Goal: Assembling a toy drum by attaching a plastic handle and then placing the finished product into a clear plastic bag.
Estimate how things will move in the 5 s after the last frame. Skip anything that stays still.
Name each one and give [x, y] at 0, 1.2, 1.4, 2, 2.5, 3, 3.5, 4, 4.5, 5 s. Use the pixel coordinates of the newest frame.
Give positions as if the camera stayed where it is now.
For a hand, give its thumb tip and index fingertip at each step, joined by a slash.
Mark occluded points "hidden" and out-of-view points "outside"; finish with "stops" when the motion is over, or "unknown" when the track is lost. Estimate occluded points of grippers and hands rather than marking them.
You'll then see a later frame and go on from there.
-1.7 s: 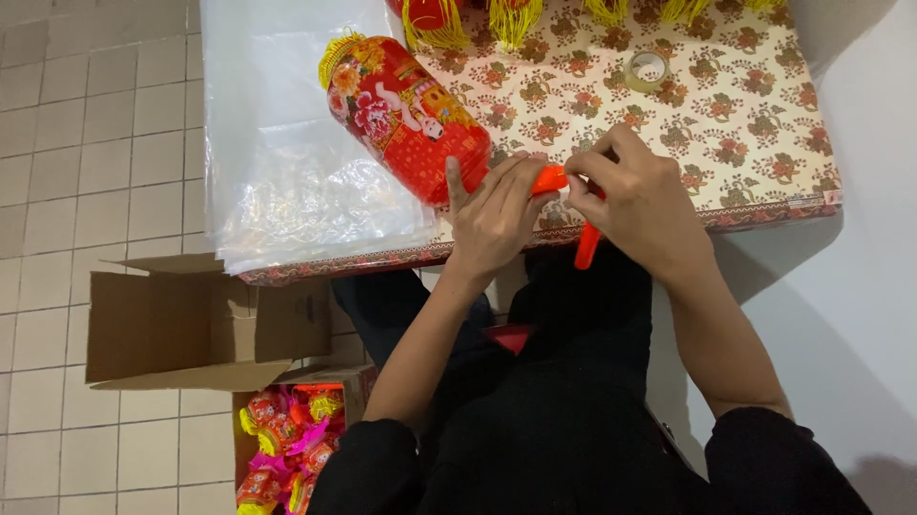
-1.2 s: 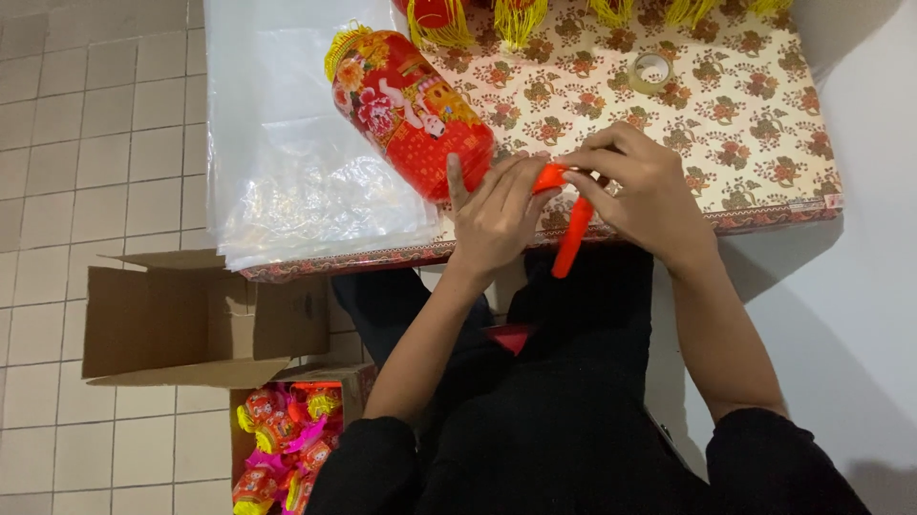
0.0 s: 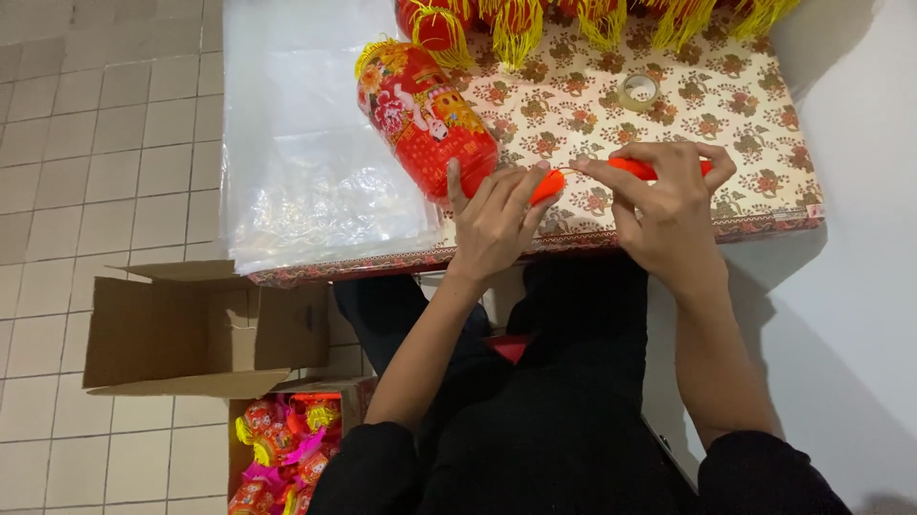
red decorated toy drum with yellow tassel: [427, 120] [482, 109] [484, 108] [479, 119] [485, 119] [484, 120] [489, 128] [507, 148] [526, 157] [555, 153]
orange-red plastic stick handle: [659, 169] [631, 154] [633, 154] [658, 146] [658, 146] [658, 146] [658, 146] [633, 156] [603, 156] [598, 145]
small round orange-red plastic piece: [547, 186] [550, 192] [550, 192] [566, 166] [569, 165] [569, 176] [570, 189] [572, 229] [564, 238] [579, 228]
left hand: [554, 196]/[548, 162] [497, 188]/[506, 133] [509, 185]/[514, 138] [496, 189]/[506, 117] [502, 196]/[516, 121] [503, 192]/[514, 121] [500, 204]/[516, 135] [489, 219]/[514, 154] [487, 228]/[513, 155] [532, 211]/[530, 146]
right hand: [618, 182]/[585, 167] [602, 174]/[592, 161] [604, 172]/[591, 157] [531, 184]/[535, 175] [541, 184]/[547, 179] [537, 175]/[544, 180] [585, 145]/[598, 110] [608, 168]/[610, 163] [593, 161]/[593, 129] [576, 190]/[577, 135]

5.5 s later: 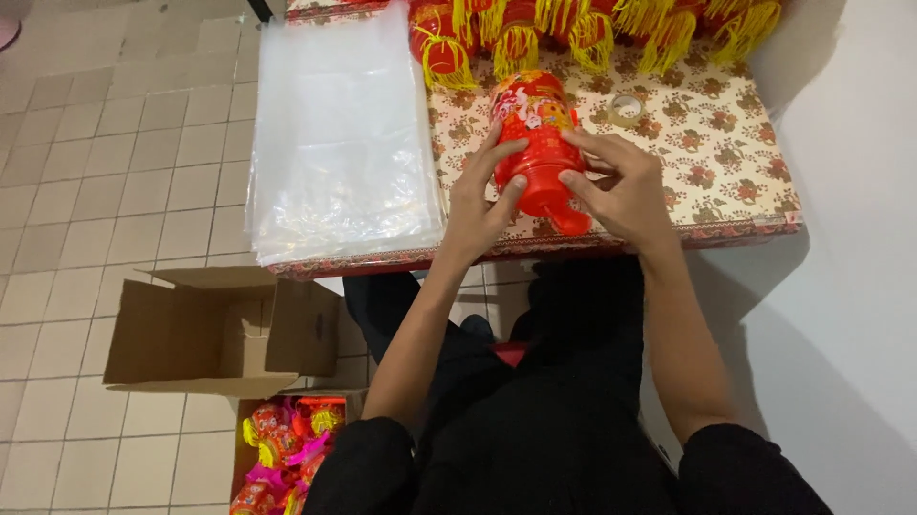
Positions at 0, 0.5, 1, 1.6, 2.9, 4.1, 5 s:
red decorated toy drum with yellow tassel: [536, 140] [532, 143] [531, 145] [522, 143] [521, 136] [517, 142] [506, 144]
small round orange-red plastic piece: [569, 219] [559, 223] [552, 235] [541, 229] [515, 226] [514, 235] [510, 237]
left hand: [527, 175]/[527, 141] [519, 162]/[516, 133] [519, 173]/[516, 140] [504, 170]/[507, 132] [496, 154]/[499, 124] [513, 206]/[494, 137] [493, 200]/[483, 144]
right hand: [558, 172]/[564, 134] [545, 167]/[554, 133] [540, 173]/[561, 145] [542, 175]/[547, 139] [550, 156]/[548, 114] [543, 204]/[549, 123] [534, 204]/[539, 129]

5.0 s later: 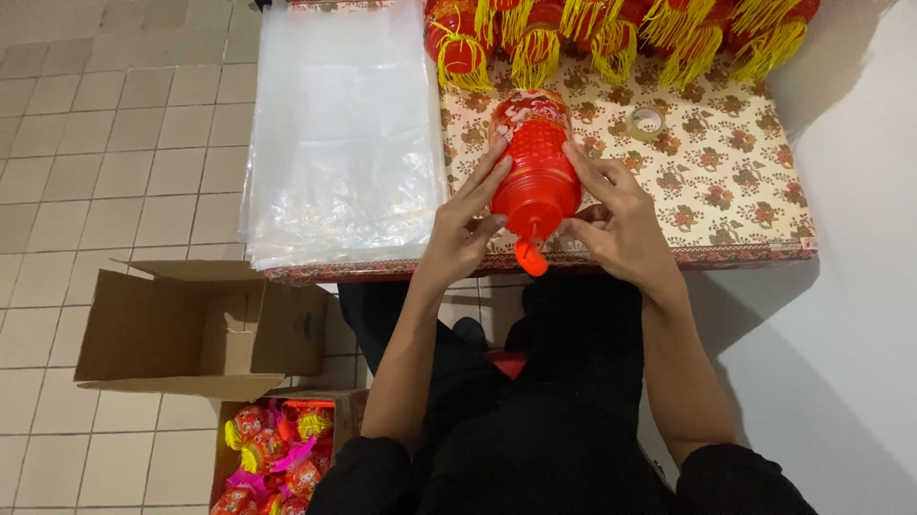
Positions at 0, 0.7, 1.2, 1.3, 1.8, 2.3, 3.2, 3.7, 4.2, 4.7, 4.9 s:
red decorated toy drum with yellow tassel: [534, 160] [528, 167] [532, 168] [532, 169] [529, 166] [531, 165] [531, 141] [546, 148] [575, 153] [591, 163] [592, 164]
small round orange-red plastic piece: [532, 257] [532, 265] [540, 263] [538, 265] [535, 263] [533, 261] [529, 254] [551, 253] [555, 271] [560, 277] [561, 278]
left hand: [516, 218]/[514, 161] [521, 202]/[508, 181] [527, 196]/[511, 182] [522, 200]/[514, 177] [506, 235]/[514, 165] [517, 240]/[514, 162] [538, 218]/[507, 141] [549, 227]/[515, 150] [552, 248]/[537, 183] [549, 248]/[561, 217] [558, 254]/[551, 219]
right hand: [557, 223]/[569, 145] [544, 194]/[564, 165] [553, 189]/[571, 169] [561, 189]/[573, 166] [558, 215]/[565, 162] [553, 235]/[550, 172] [551, 216]/[555, 205] [548, 198]/[564, 190] [630, 166]/[572, 164] [641, 172]/[581, 154] [631, 177]/[585, 152]

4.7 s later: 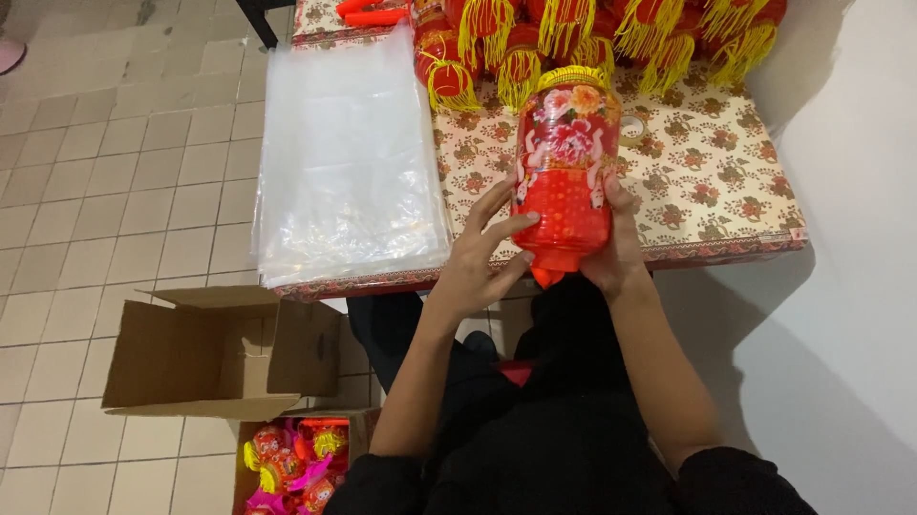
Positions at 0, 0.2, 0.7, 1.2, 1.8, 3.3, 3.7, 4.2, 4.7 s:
red decorated toy drum with yellow tassel: [566, 169] [567, 170] [576, 173] [566, 178] [607, 158] [575, 181] [577, 180] [560, 180] [561, 180]
orange-red plastic stick handle: hidden hidden hidden hidden [663, 98] [622, 116] [622, 116] [605, 115] [603, 115]
clear plastic bag: hidden hidden hidden hidden [349, 156] [353, 163] [363, 171] [337, 212] [342, 209]
left hand: [533, 250]/[540, 219] [542, 255]/[531, 222] [565, 275]/[517, 226] [523, 262]/[522, 234] [373, 238]/[365, 212] [424, 226]/[417, 232] [426, 267]/[450, 272] [355, 265]/[346, 262] [383, 266]/[379, 235]
right hand: [613, 174]/[561, 162] [603, 179]/[563, 159] [584, 193]/[586, 160] [585, 192]/[567, 169] [589, 203]/[649, 125] [559, 224]/[616, 136] [561, 226]/[614, 137] [547, 228]/[599, 138] [545, 230]/[599, 136]

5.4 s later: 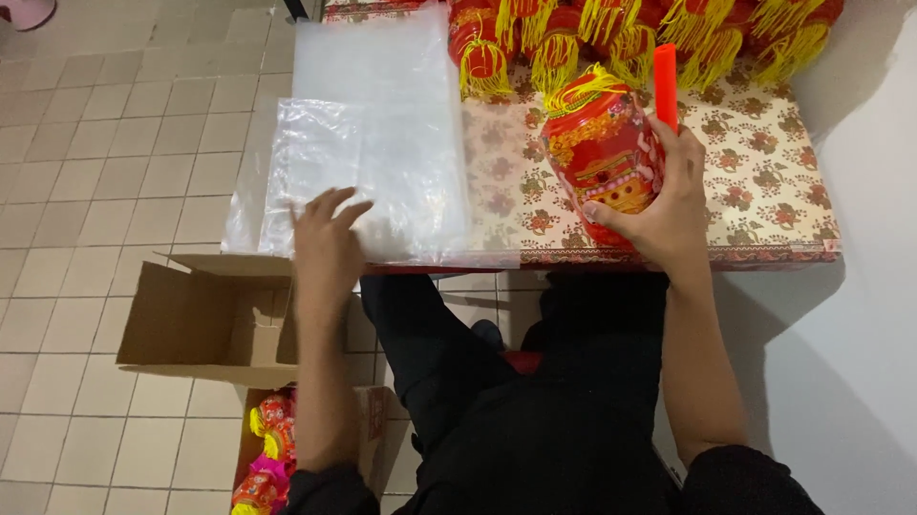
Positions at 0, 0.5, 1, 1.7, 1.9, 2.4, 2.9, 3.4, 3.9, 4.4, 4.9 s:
red decorated toy drum with yellow tassel: [603, 157] [601, 150] [607, 173] [582, 218] [565, 204] [539, 191] [559, 204] [521, 167] [491, 154] [473, 127] [458, 119]
orange-red plastic stick handle: [666, 97] [666, 99] [659, 116] [576, 160] [569, 142] [559, 131] [562, 146] [565, 159] [548, 151] [529, 142] [527, 155]
small round orange-red plastic piece: hidden [712, 210] [732, 199] [707, 191] [694, 193] [665, 197] [636, 201] [625, 204] [617, 206] hidden hidden
clear plastic bag: [375, 183] [375, 181] [399, 181] [435, 181] [447, 173] [457, 159] [448, 164] [472, 141] [462, 139] [486, 148] [486, 148]
left hand: [342, 236]/[371, 209] [512, 214]/[510, 193] [506, 186]/[502, 181] [539, 179]/[543, 166] [566, 204]/[571, 192] [560, 204]/[566, 192] [542, 204]/[544, 193] [576, 207]/[589, 202] [574, 213]/[585, 203] [590, 289]/[589, 223] [510, 241]/[525, 230]
right hand: [579, 212]/[651, 119] [577, 213]/[650, 116] [597, 244]/[643, 136] [583, 277]/[573, 179] [572, 259]/[566, 161] [544, 212]/[567, 163] [599, 238]/[621, 172] [554, 235]/[599, 175] [557, 217]/[568, 217] [529, 177]/[532, 165] [512, 166]/[516, 139]

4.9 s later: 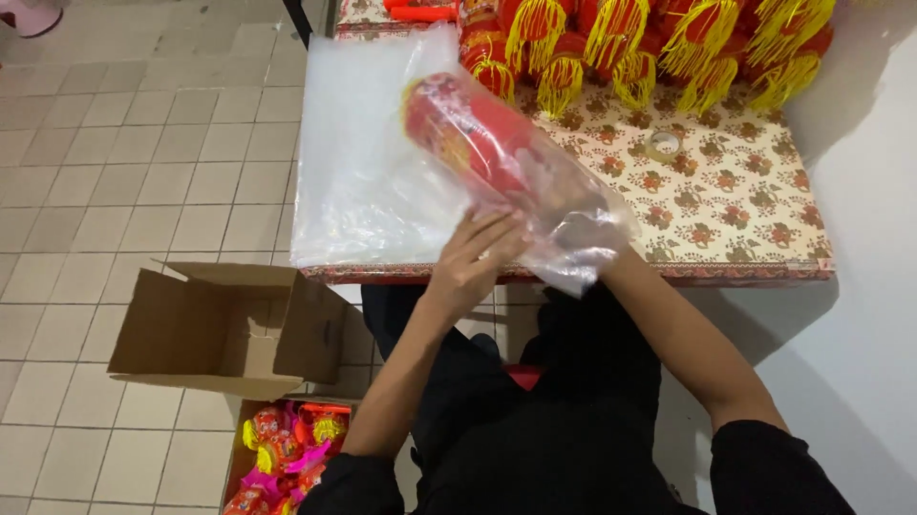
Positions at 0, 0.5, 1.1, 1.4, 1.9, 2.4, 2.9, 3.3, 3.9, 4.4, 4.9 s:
red decorated toy drum with yellow tassel: [467, 132] [460, 139] [461, 153] [461, 153] [477, 160] [493, 172] [512, 177] [513, 195] [513, 197] [525, 200] [528, 206]
orange-red plastic stick handle: [535, 167] [532, 180] [552, 190] [552, 190] [575, 173] [586, 178] [604, 187] [604, 203] [609, 206] [622, 202] hidden
small round orange-red plastic piece: hidden hidden [592, 180] [592, 180] [611, 155] [632, 162] [643, 157] [655, 178] [652, 186] [657, 182] [659, 188]
clear plastic bag: [494, 160] [505, 178] [512, 191] [512, 191] [523, 187] [539, 189] [565, 192] [569, 197] [572, 199] [601, 196] [601, 199]
left hand: [518, 250]/[533, 240] [502, 281]/[493, 237] [428, 245]/[431, 211] [442, 278]/[439, 217] [420, 260]/[427, 231] [413, 224]/[396, 226] [416, 223]/[418, 219] [414, 195]/[425, 198] [413, 192]/[423, 133] [473, 183]/[472, 180] [484, 198]/[492, 183]
right hand: [519, 178]/[523, 152] [560, 172]/[544, 147] [703, 218]/[717, 203] [558, 316]/[550, 289] [639, 237]/[642, 228] [685, 185]/[662, 200] [729, 175]/[716, 177] [723, 189]/[725, 217] [728, 172]/[714, 208] [750, 173]/[785, 132] [531, 238]/[532, 192]

